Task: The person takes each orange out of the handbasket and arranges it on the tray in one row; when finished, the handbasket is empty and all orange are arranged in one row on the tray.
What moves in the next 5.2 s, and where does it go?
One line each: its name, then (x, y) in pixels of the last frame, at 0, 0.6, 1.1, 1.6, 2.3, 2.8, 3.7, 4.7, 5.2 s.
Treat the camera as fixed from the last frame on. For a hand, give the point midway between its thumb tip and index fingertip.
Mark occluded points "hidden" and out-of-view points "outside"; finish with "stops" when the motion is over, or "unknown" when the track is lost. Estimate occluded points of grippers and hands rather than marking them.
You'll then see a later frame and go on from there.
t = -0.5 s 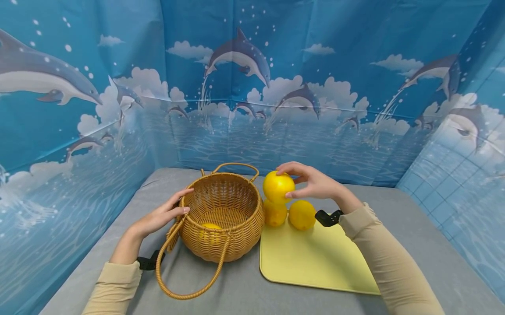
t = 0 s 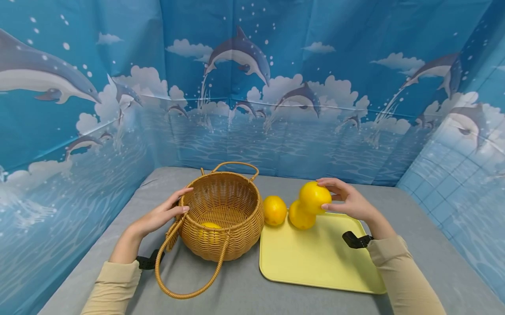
orange: (315, 198) (335, 206) (336, 213) (333, 216) (332, 217) (329, 217) (328, 216) (332, 217) (333, 218)
right hand: (328, 195) (348, 204) (348, 210) (345, 215) (342, 216) stops

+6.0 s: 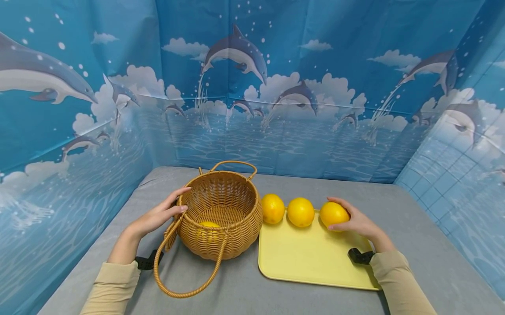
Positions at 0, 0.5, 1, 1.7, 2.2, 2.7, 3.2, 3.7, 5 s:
right hand: (336, 211) (337, 210) (339, 209) (339, 208) (341, 204) (331, 188) (267, 181) (224, 186) (214, 215)

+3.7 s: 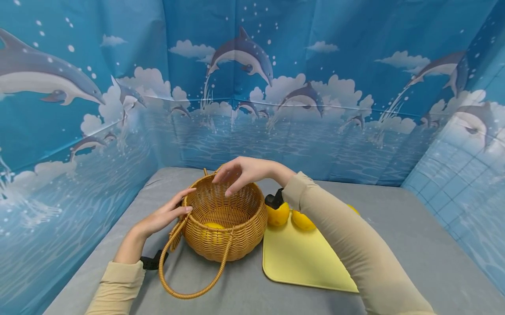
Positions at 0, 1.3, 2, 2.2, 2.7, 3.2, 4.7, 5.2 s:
orange: (213, 231) (213, 231) (213, 231) (214, 230) (215, 229) (216, 226) (221, 217) (223, 217)
right hand: (229, 187) (219, 217) (218, 219) (219, 220) (224, 218) (221, 218) (225, 213) (225, 214)

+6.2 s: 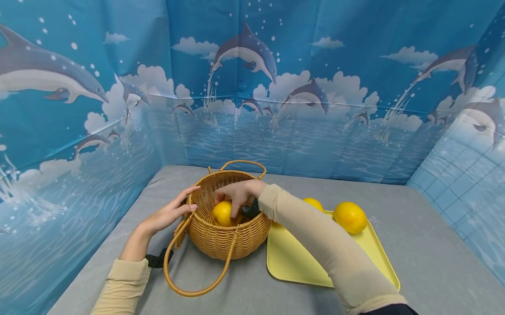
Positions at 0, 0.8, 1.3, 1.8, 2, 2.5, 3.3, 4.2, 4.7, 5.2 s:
orange: (226, 214) (218, 193) (246, 173) (291, 173) (309, 179) (353, 196) (384, 209) (374, 221) (365, 219) (362, 219)
right hand: (232, 211) (225, 189) (255, 170) (302, 171) (320, 176) (365, 193) (398, 207) (387, 215) (379, 214) (378, 217)

